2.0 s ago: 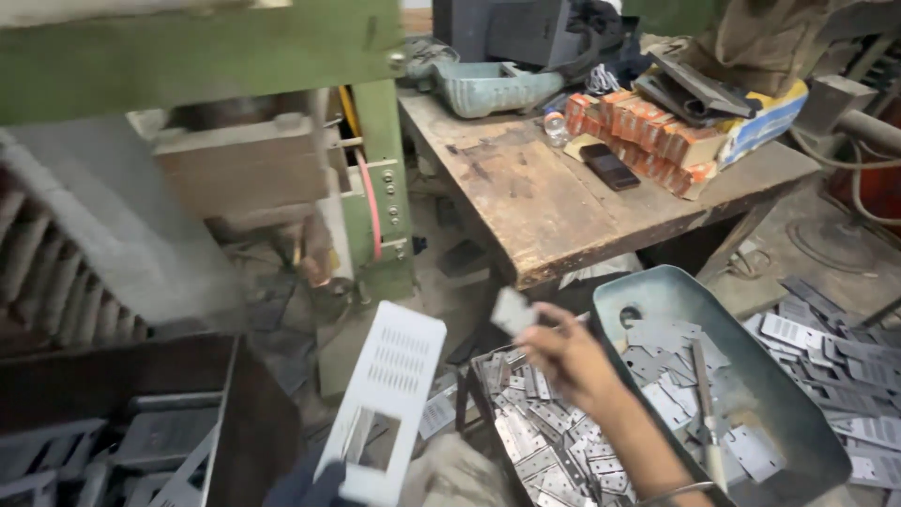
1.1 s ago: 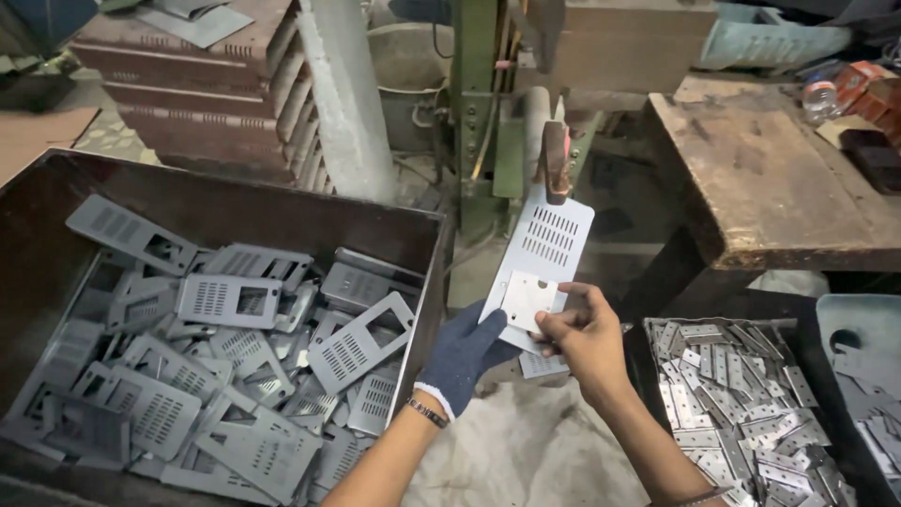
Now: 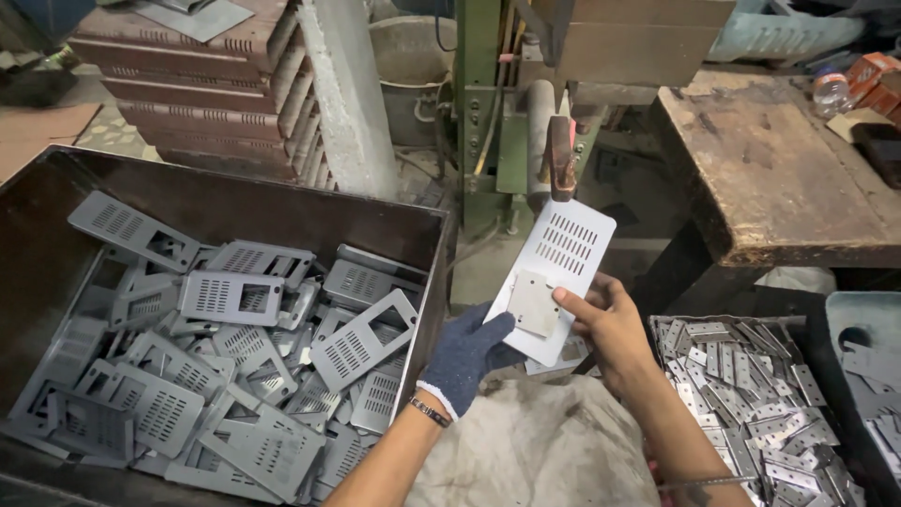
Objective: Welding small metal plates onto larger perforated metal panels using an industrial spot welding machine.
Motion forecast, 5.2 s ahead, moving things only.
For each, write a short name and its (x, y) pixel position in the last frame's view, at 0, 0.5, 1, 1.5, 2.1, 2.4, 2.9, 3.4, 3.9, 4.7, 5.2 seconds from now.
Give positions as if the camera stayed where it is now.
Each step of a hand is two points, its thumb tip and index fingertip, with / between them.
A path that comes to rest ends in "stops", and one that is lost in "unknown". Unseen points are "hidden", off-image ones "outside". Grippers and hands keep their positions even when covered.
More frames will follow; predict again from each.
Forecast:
grey perforated metal panel: (552, 282) (562, 290) (560, 293) (558, 294) (559, 294) (558, 293) (565, 294) (637, 204) (599, 164) (602, 167) (608, 155)
small square metal plate: (535, 304) (540, 317) (537, 324) (537, 324) (538, 323) (537, 322) (543, 324) (612, 240) (587, 178) (587, 175) (596, 169)
left hand: (506, 319)/(516, 307) (508, 323)/(520, 312) (506, 326)/(515, 320) (507, 327)/(510, 318) (507, 326)/(513, 317) (505, 325)/(514, 316) (514, 326)/(520, 316) (577, 243)/(583, 227) (551, 182)/(560, 181) (553, 183)/(552, 178) (563, 176)/(561, 172)
right hand: (560, 294)/(586, 276) (565, 300)/(573, 288) (565, 310)/(574, 296) (565, 311)/(573, 295) (568, 309)/(574, 294) (567, 309)/(574, 295) (574, 311)/(581, 295) (651, 219)/(652, 197) (615, 159)/(609, 153) (640, 134)/(619, 150) (644, 132)/(625, 144)

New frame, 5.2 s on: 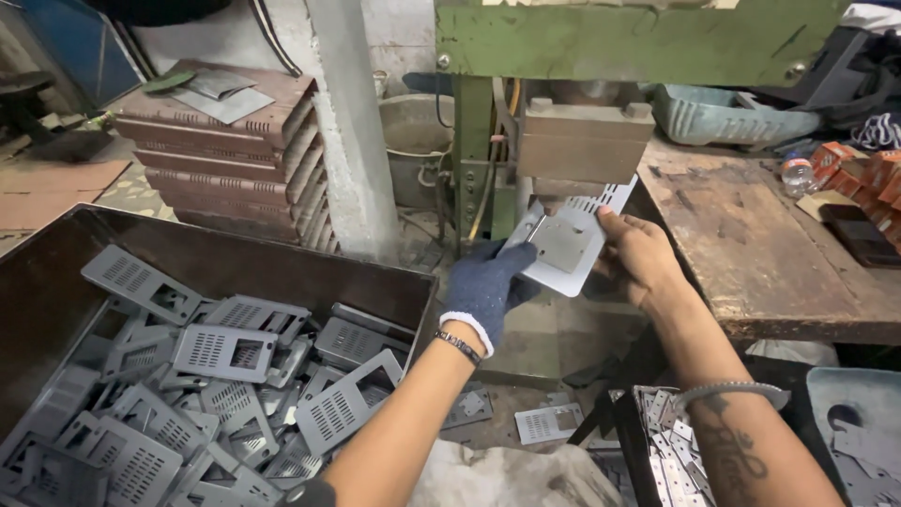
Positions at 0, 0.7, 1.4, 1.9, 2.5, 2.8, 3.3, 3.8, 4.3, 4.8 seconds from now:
grey perforated metal panel: (570, 232) (559, 239) (573, 228) (578, 225) (591, 240) (606, 259) (613, 300) (597, 321) stops
small square metal plate: (560, 244) (555, 249) (563, 239) (566, 237) (564, 265) (571, 294) (573, 321) (526, 296) stops
left hand: (527, 251)/(528, 246) (518, 260)/(517, 253) (520, 248)/(520, 238) (522, 248)/(521, 237) (515, 282)/(518, 260) (516, 303)/(523, 277) (538, 360)/(558, 313) (492, 300)/(511, 298) (486, 294)/(513, 297) (519, 316)/(526, 298)
right hand: (603, 212)/(588, 222) (601, 224)/(588, 224) (614, 212)/(599, 214) (618, 212)/(604, 210) (625, 238)/(611, 233) (643, 272)/(624, 261) (640, 313)/(622, 302) (629, 329)/(611, 326) stops

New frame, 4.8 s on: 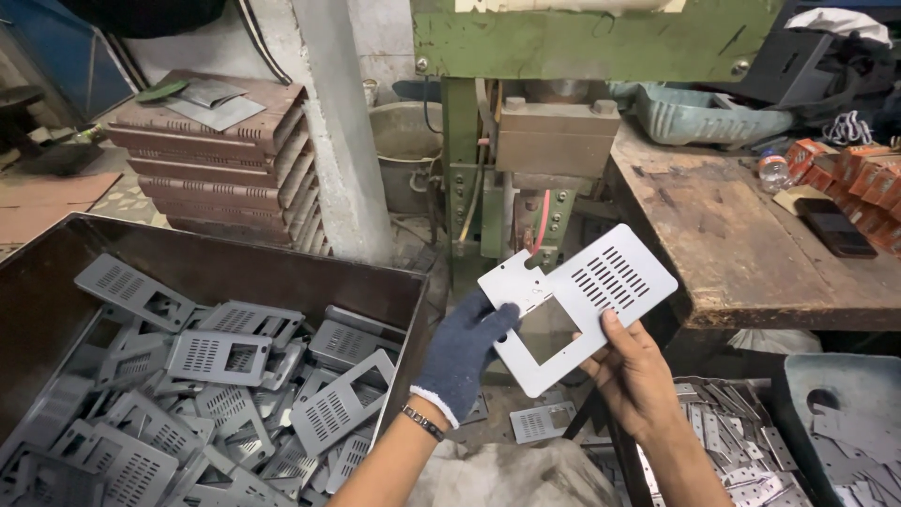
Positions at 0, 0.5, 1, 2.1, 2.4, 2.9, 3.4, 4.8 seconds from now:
grey perforated metal panel: (581, 308) (584, 300) (578, 227) (580, 229) (579, 228) (583, 228) (585, 231) (598, 279)
small square metal plate: (515, 284) (548, 321) (546, 242) (546, 236) (543, 226) (550, 237) (550, 240) (527, 253)
left hand: (502, 306)/(510, 289) (515, 310)/(512, 298) (509, 241)/(517, 242) (495, 230)/(503, 229) (494, 231)/(505, 228) (498, 231)/(507, 225) (496, 233)/(505, 229) (502, 266)/(505, 278)
right hand: (612, 316)/(596, 313) (611, 308)/(597, 304) (590, 240)/(590, 232) (600, 230)/(594, 230) (600, 231)/(593, 230) (604, 229)/(598, 225) (604, 232)/(599, 230) (619, 293)/(609, 280)

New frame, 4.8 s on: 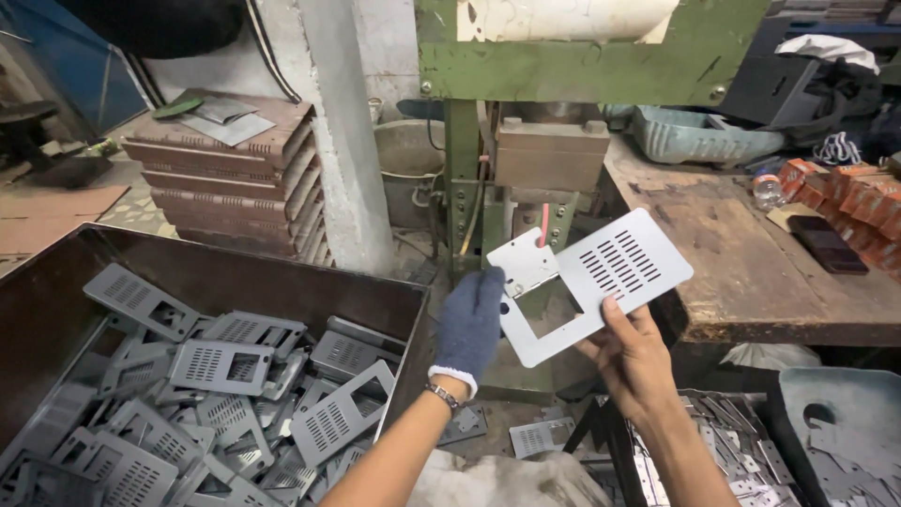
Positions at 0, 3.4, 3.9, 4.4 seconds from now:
grey perforated metal panel: (343, 413) (340, 422) (318, 341) (402, 372)
left hand: (499, 274)/(502, 286) (335, 435)/(327, 421) (294, 347)/(299, 349) (387, 360)/(392, 328)

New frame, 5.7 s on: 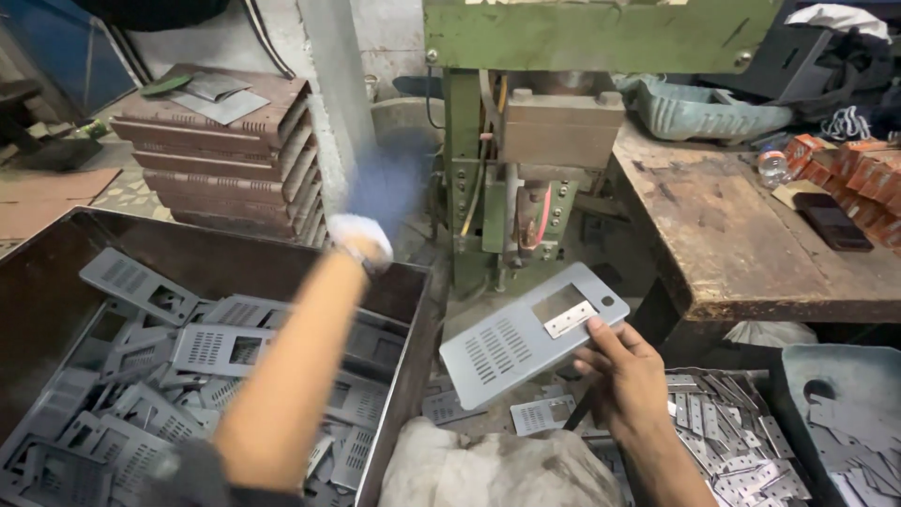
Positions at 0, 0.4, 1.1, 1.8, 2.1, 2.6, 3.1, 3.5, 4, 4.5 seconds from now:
grey perforated metal panel: (534, 335) (536, 333) (536, 340) (526, 364) (524, 366) (517, 372) (520, 376) (516, 339) (511, 285) (500, 279)
small metal hinge: (569, 320) (574, 318) (574, 325) (565, 345) (561, 346) (555, 353) (558, 357) (562, 327) (556, 292) (542, 299)
left hand: (397, 161)/(398, 136) (386, 110)/(387, 86) (350, 178)/(352, 157) (334, 201)/(337, 181) (331, 203)/(334, 185) (311, 206)/(317, 189) (356, 66)/(365, 59) (355, 99)/(365, 93) (521, 343)/(529, 324) (497, 312)/(499, 297)
right hand: (597, 322)/(589, 323) (604, 322)/(596, 329) (603, 328)/(594, 330) (591, 348)/(584, 352) (589, 347)/(580, 350) (583, 356)/(575, 360) (587, 360)/(583, 369) (593, 333)/(588, 341) (581, 305)/(575, 300) (582, 315)/(586, 313)

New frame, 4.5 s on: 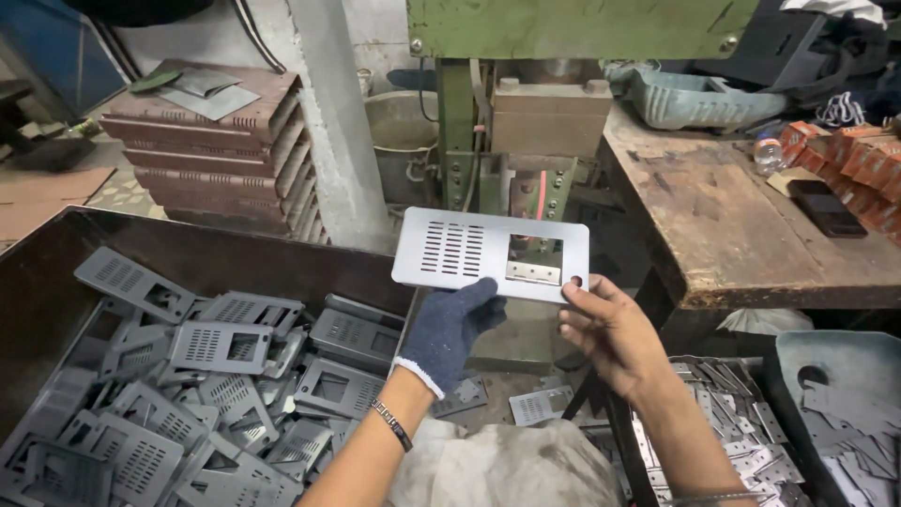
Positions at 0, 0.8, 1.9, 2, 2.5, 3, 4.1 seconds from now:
grey perforated metal panel: (491, 255) (486, 243) (492, 195) (491, 195) (496, 196) (503, 194) (473, 191)
small metal hinge: (534, 273) (529, 257) (528, 200) (528, 200) (532, 197) (540, 201) (512, 199)
left hand: (488, 286)/(490, 272) (488, 270)/(483, 259) (491, 200)/(489, 196) (491, 198)/(491, 196) (453, 200)/(454, 204) (462, 198)/(462, 198) (434, 197)/(435, 196)
right hand: (573, 289)/(577, 288) (572, 271)/(566, 269) (568, 204)/(567, 210) (567, 204)/(567, 211) (575, 204)/(570, 208) (583, 207)/(579, 213) (549, 202)/(549, 208)

